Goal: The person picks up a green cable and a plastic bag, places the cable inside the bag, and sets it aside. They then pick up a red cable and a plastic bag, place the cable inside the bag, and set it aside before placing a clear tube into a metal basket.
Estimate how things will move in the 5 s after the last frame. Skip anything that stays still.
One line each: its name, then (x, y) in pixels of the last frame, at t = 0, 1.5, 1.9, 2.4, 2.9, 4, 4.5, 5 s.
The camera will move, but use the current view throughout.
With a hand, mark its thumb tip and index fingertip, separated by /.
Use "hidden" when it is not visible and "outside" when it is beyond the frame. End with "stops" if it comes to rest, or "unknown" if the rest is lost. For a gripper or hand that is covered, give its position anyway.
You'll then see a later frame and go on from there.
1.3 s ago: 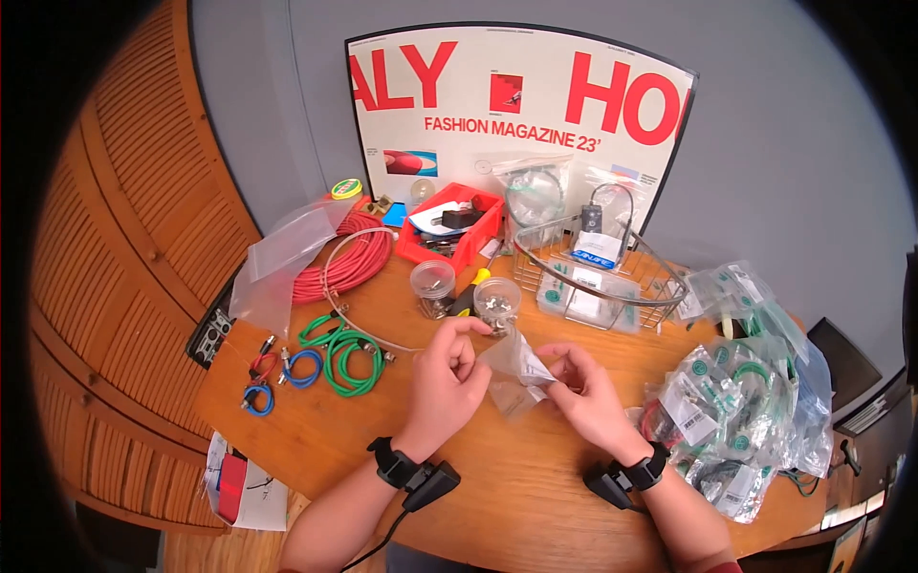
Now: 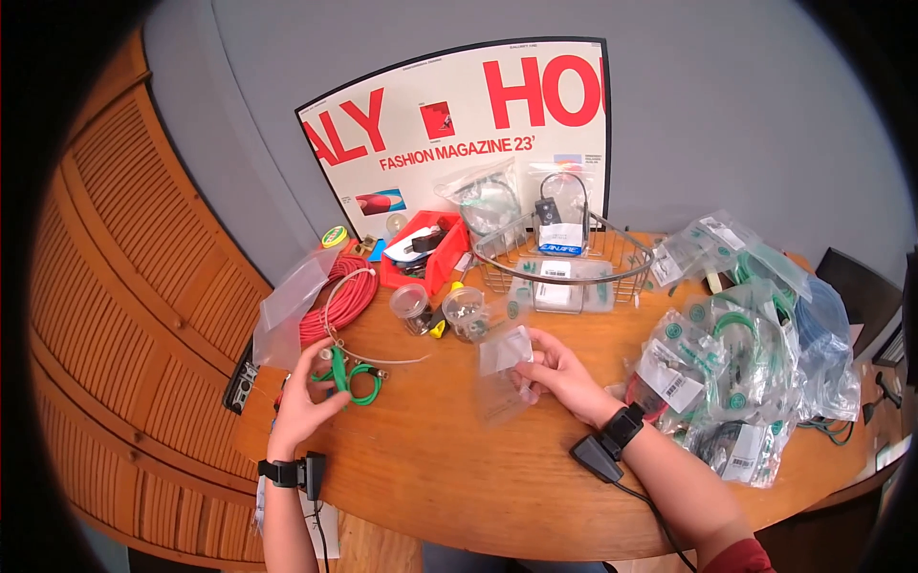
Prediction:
coiled green cable: (340, 368) (476, 342) (483, 341) (495, 360) (508, 368) (517, 399) (508, 399) (495, 351)
clear plastic bag with white label: (505, 364) (496, 377) (491, 378) (492, 380) (500, 386) (478, 391) (480, 384) (492, 340)
left hand: (346, 394)/(331, 341) (475, 338)/(461, 303) (489, 345)/(464, 304) (505, 372)/(493, 314) (472, 348)/(485, 315) (462, 343)/(456, 340) (473, 342)/(476, 331) (494, 357)/(500, 336)
right hand: (518, 365)/(512, 332) (514, 373)/(506, 332) (508, 379)/(502, 334) (510, 376)/(504, 334) (533, 343)/(519, 324) (537, 378)/(541, 362) (519, 378)/(528, 367) (524, 342)/(531, 331)

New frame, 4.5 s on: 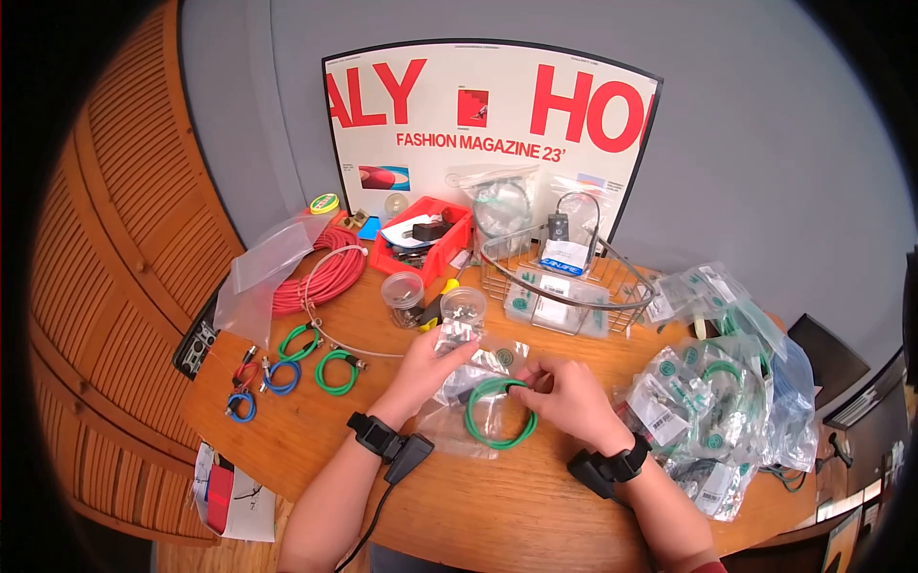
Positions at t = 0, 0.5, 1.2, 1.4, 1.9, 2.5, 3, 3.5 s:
coiled green cable: (501, 413) (496, 362) (482, 363) (497, 373) (737, 395) (704, 383) hidden hidden
clear plastic bag with white label: (470, 393) (493, 349) (481, 342) (492, 347) (740, 383) (703, 377) hidden hidden
left hand: (473, 347)/(475, 337) (497, 368)/(503, 346) (469, 346)/(501, 347) (476, 357)/(511, 354) (518, 415)/(536, 389) (515, 417)/(534, 406) (513, 420)/(532, 421) (514, 420)/(527, 426)
right hand: (518, 393)/(525, 383) (530, 357)/(536, 347) (525, 372)/(536, 341) (543, 375)/(552, 348) (754, 371)/(755, 370) (690, 299)/(692, 278) (581, 262)/(584, 256) (588, 291)/(591, 277)

